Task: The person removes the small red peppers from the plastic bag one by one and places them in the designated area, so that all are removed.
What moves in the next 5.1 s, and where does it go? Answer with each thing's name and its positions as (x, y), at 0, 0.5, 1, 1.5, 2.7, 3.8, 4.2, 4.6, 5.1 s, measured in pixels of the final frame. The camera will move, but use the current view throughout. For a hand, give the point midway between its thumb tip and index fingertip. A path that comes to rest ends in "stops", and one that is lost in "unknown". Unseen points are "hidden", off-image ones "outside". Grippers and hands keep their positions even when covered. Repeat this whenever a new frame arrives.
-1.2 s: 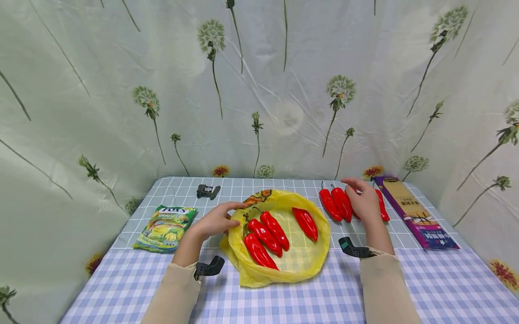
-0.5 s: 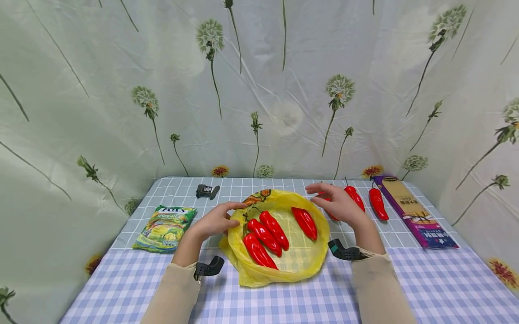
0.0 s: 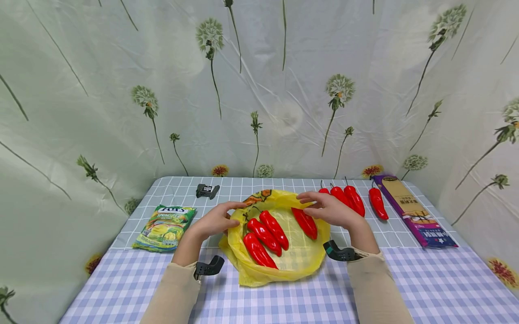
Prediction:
red chili pepper: (306, 223) (306, 223) (303, 224) (300, 224) (296, 227) (309, 225) (323, 227) (336, 231) (342, 238)
right hand: (298, 208) (299, 213) (297, 218) (294, 223) (289, 224) (304, 217) (320, 219) (335, 221) (338, 225)

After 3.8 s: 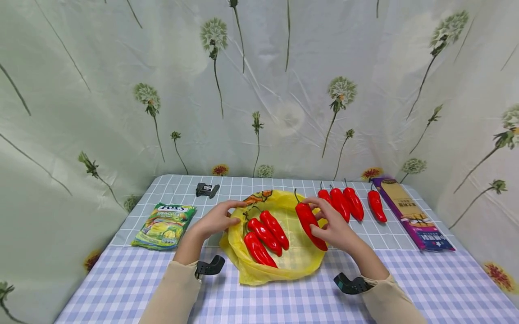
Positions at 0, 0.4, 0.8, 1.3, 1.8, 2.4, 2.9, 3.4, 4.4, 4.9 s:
red chili pepper: (311, 226) (325, 227) (338, 232) (343, 239) (345, 242) (347, 243) stops
right hand: (304, 218) (320, 220) (335, 222) (338, 226) (335, 228) (338, 226) (336, 221) (310, 217) (268, 223) (267, 228)

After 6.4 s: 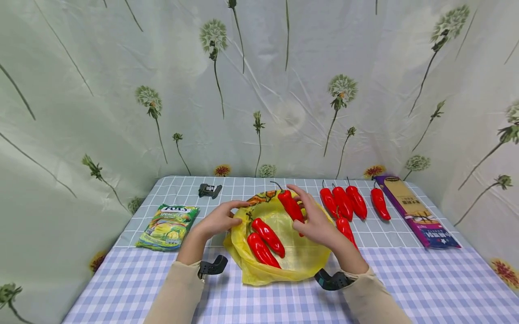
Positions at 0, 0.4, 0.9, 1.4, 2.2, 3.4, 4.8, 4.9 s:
red chili pepper: (292, 209) (304, 207) (318, 206) (335, 207) (352, 213) (364, 235) stops
right hand: (289, 206) (298, 201) (312, 196) (326, 195) (341, 200) (353, 222) (339, 210) (335, 209)

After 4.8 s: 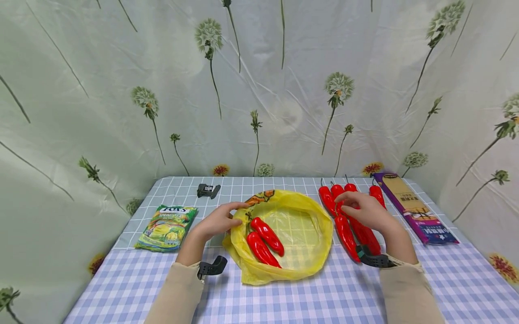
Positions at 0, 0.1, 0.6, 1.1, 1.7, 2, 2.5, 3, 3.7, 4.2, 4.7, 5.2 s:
red chili pepper: (268, 236) (268, 236) (268, 236) (268, 236) (268, 236) (268, 236) (268, 233) (268, 231) (275, 229) (290, 224) (310, 217) (336, 213)
right hand: (337, 208) (333, 207) (309, 206) (287, 213) (269, 228) (265, 232) (262, 235) (264, 234) (275, 230) (286, 226) (303, 218) (332, 211)

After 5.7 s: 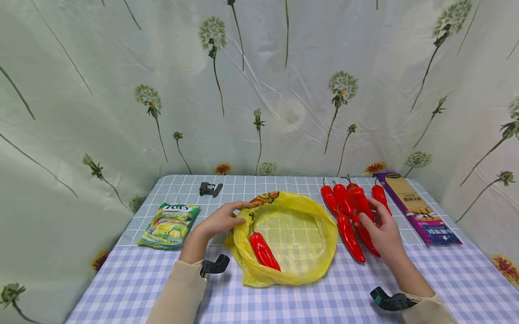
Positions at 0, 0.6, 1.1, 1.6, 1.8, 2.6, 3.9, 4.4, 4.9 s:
red chili pepper: (361, 203) (380, 208) (381, 218) (381, 225) (378, 227) (378, 232) hidden (381, 233) (381, 233)
right hand: (361, 205) (382, 209) (384, 217) (385, 223) (385, 224) (385, 228) (338, 210) (309, 220) (277, 230)

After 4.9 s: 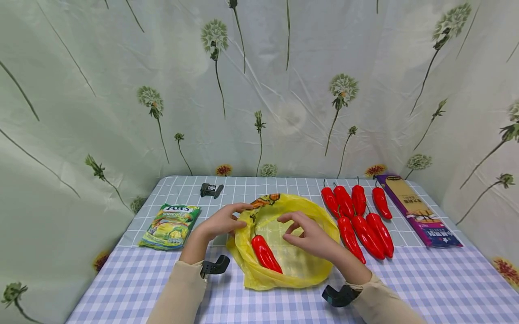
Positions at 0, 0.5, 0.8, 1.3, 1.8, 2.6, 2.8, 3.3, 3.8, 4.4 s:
red chili pepper: (265, 254) (265, 254) (265, 254) (264, 254) (264, 254) (268, 253) (271, 253) (292, 241) (314, 231) (341, 216)
right hand: (278, 231) (261, 244) (259, 246) (259, 248) (257, 249) (262, 248) (264, 244) (284, 230) (306, 220) (336, 205)

